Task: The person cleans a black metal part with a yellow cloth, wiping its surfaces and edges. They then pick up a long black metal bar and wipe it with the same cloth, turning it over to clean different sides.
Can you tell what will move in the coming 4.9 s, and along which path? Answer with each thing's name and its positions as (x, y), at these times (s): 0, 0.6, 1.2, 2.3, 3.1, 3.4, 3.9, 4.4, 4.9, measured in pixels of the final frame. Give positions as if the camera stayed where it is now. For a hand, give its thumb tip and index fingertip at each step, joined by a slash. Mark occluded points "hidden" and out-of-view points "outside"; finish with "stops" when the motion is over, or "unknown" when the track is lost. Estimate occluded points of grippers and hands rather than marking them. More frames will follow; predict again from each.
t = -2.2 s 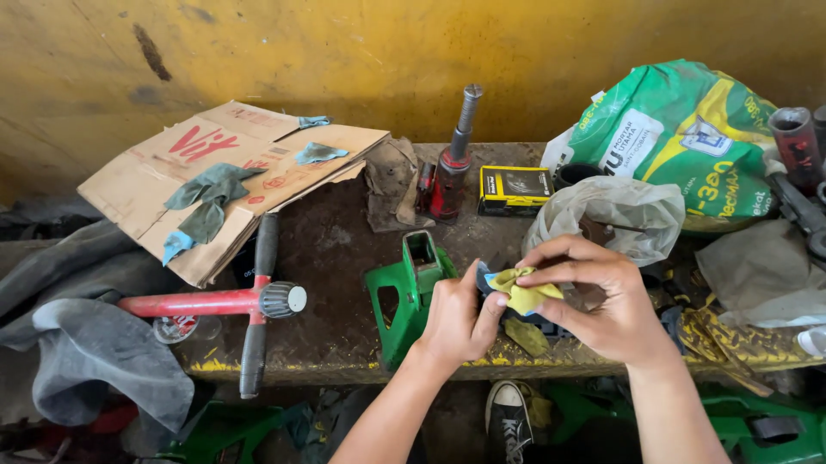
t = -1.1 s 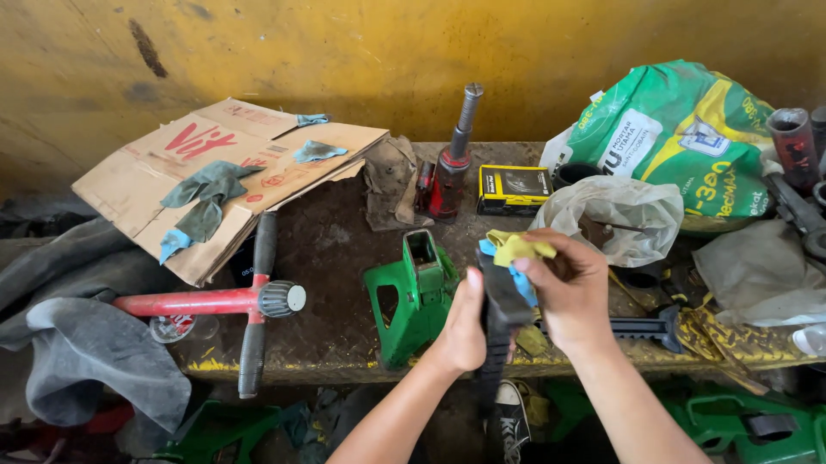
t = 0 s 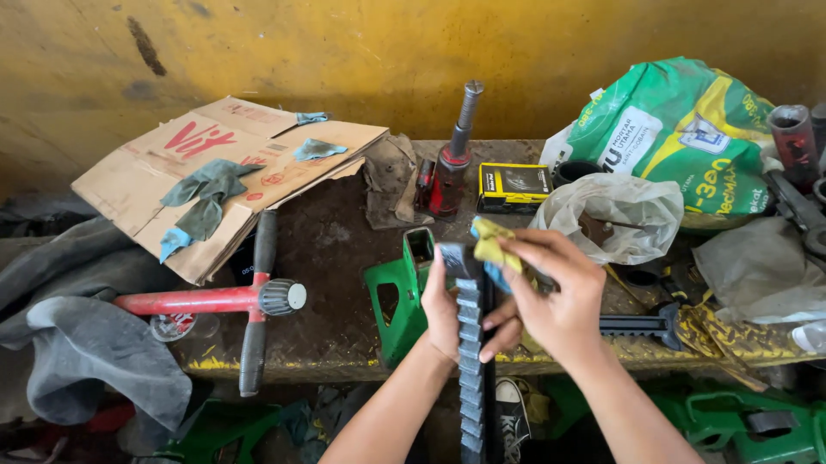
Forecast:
black toothed metal jack stand bar: (472, 351) (473, 350) (470, 351) (402, 282) (399, 272) (398, 270) (420, 274) (453, 301) (472, 291)
yellow and blue cloth: (496, 249) (485, 259) (470, 308) (526, 259) (500, 288) (504, 274) (460, 281) (458, 322) (455, 307)
left hand: (429, 248)/(509, 291) (409, 267)/(486, 304) (396, 250)/(488, 218) (315, 237)/(331, 246) (276, 278)/(344, 245) (274, 284)/(348, 255) (292, 292)/(368, 253) (380, 337)/(477, 285) (406, 296)/(473, 261)
right hand: (505, 264)/(504, 239) (486, 275)/(485, 253) (469, 328)/(467, 306) (531, 273)/(534, 254) (512, 310)/(498, 281) (520, 292)/(508, 263) (472, 301)/(457, 281) (474, 329)/(458, 311) (461, 329)/(459, 306)

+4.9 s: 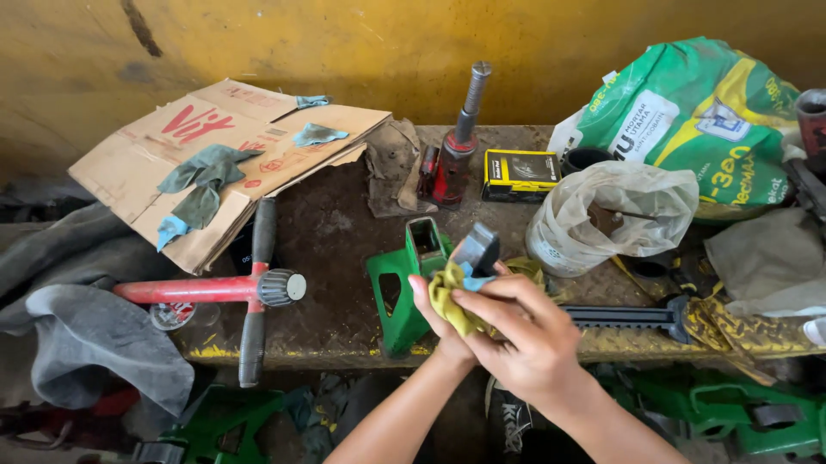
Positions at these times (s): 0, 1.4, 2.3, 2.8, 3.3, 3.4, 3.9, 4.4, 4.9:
black toothed metal jack stand bar: (474, 277) (524, 299) (522, 290) (573, 336) (595, 321) (590, 303) (582, 331) (568, 332) (561, 329)
yellow and blue cloth: (456, 295) (540, 266) (551, 298) (587, 316) (591, 299) (587, 271) (576, 283) (566, 295) (556, 305)
left hand: (406, 282)/(476, 246) (519, 292)/(523, 284) (512, 274)/(527, 270) (599, 340)/(584, 295) (618, 311)/(593, 280) (613, 293)/(585, 264) (641, 378)/(627, 318) (594, 342)/(595, 302) (565, 340)/(580, 305)
right hand: (461, 318)/(459, 294) (532, 260)/(536, 273) (541, 270)/(553, 287) (582, 297)/(579, 318) (605, 277)/(593, 299) (610, 264)/(593, 278) (589, 285)/(579, 288) (566, 310)/(551, 284) (563, 330)/(549, 310)

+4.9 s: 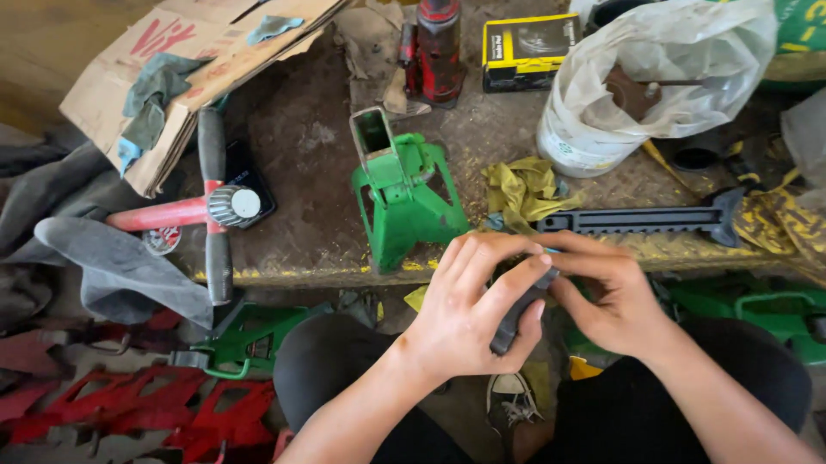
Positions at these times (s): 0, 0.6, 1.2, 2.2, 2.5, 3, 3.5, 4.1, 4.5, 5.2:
black toothed metal jack stand bar: (523, 290) (509, 301) (504, 303) (498, 257) (494, 254) (488, 257) (494, 258) (490, 259) (482, 264) (481, 265)
yellow and blue cloth: (547, 253) (538, 261) (524, 260) (517, 249) (514, 252) (513, 248) (515, 252) (511, 262) (507, 264) (498, 277)
left hand: (534, 304)/(545, 258) (519, 309)/(528, 265) (510, 314)/(520, 268) (474, 267)/(460, 217) (465, 260)/(448, 209) (458, 261)/(439, 209) (470, 268)/(456, 215) (463, 268)/(447, 211) (476, 281)/(464, 220) (479, 287)/(452, 220)
right hand: (556, 284)/(535, 259) (542, 290)/(528, 275) (528, 259)/(515, 243) (520, 250)/(521, 236) (516, 260)/(519, 238) (516, 253)/(517, 237) (510, 253)/(517, 241) (509, 250)/(512, 246) (509, 253)/(521, 257) (497, 260)/(505, 276)

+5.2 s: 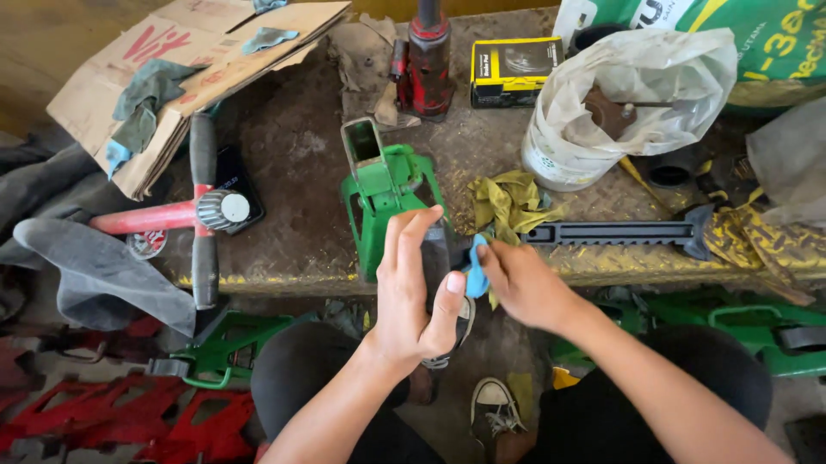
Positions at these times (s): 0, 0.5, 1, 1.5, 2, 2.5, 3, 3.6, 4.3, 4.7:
yellow and blue cloth: (480, 268) (493, 256) (500, 254) (498, 249) (500, 250) (499, 246) (495, 251) (489, 243) (485, 238) (484, 246)
left hand: (458, 272)/(432, 208) (470, 285)/(450, 222) (467, 275)/(440, 214) (466, 273)/(437, 212) (465, 269)/(433, 208) (469, 267)/(432, 204) (454, 258)/(422, 200) (459, 262)/(426, 200) (459, 266)/(427, 204) (444, 254)/(411, 198)
right hand: (479, 251)/(488, 267) (494, 244)/(512, 263) (496, 249)/(502, 240) (503, 251)/(500, 238) (507, 256)/(501, 238) (494, 251)/(495, 231) (506, 260)/(497, 236) (492, 251)/(489, 228) (497, 247)/(491, 224) (499, 262)/(490, 244)

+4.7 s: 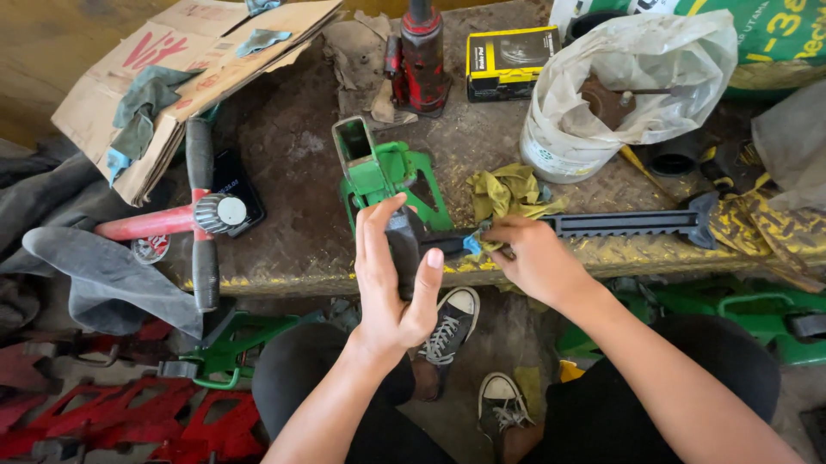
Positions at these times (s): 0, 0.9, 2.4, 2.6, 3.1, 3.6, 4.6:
black toothed metal jack stand bar: (441, 245) (456, 245) (457, 252) (459, 252) (454, 251) (448, 253) (464, 262)
yellow and blue cloth: (480, 241) (504, 236) (496, 236) (498, 241) (489, 240) (476, 260) (482, 294)
left hand: (434, 251)/(399, 196) (447, 263)/(417, 201) (453, 268)/(419, 204) (456, 276)/(432, 209) (443, 268)/(415, 200) (436, 301)/(429, 202) (482, 296)/(454, 229)
right hand: (495, 256)/(485, 239) (528, 239)/(515, 220) (490, 241)/(496, 231) (496, 247)/(501, 232) (488, 246)/(492, 233) (479, 268)/(479, 246) (471, 304)/(489, 291)

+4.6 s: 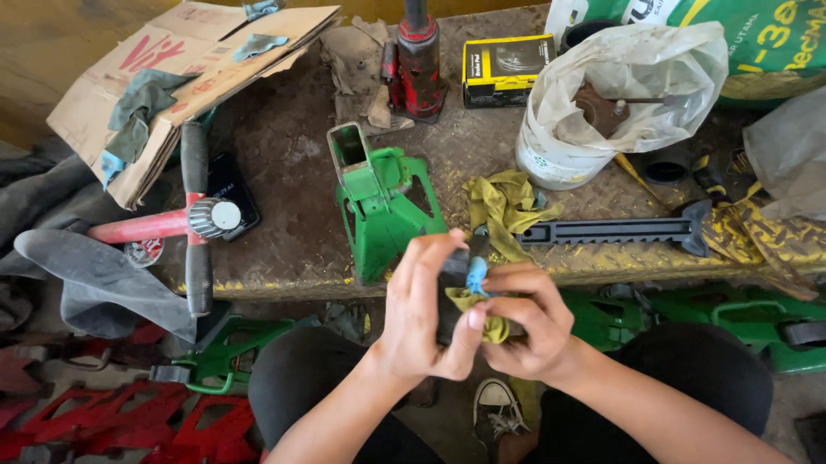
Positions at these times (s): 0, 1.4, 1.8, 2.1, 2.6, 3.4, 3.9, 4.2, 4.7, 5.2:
black toothed metal jack stand bar: (462, 273) (479, 277) (462, 264) (511, 211) (514, 200) (491, 201) (468, 195) (469, 194) (486, 191) (483, 208)
yellow and blue cloth: (480, 304) (504, 245) (495, 214) (542, 154) (553, 198) (582, 168) (478, 187) (486, 183) (541, 172) (482, 166)
left hand: (480, 307)/(453, 240) (494, 305)/(456, 219) (494, 288)/(448, 177) (497, 241)/(502, 140) (532, 239)/(529, 160) (522, 218)/(494, 146) (472, 219)/(470, 140) (479, 216)/(480, 151) (483, 217)/(483, 149) (498, 224)/(492, 170)
right hand: (469, 314)/(487, 302) (495, 286)/(500, 237) (484, 245)/(487, 213) (527, 173)/(530, 150) (560, 206)/(547, 187) (606, 153)/(595, 158) (486, 227)/(497, 176) (499, 213)/(488, 181) (548, 183)/(572, 162) (521, 201)/(493, 167)

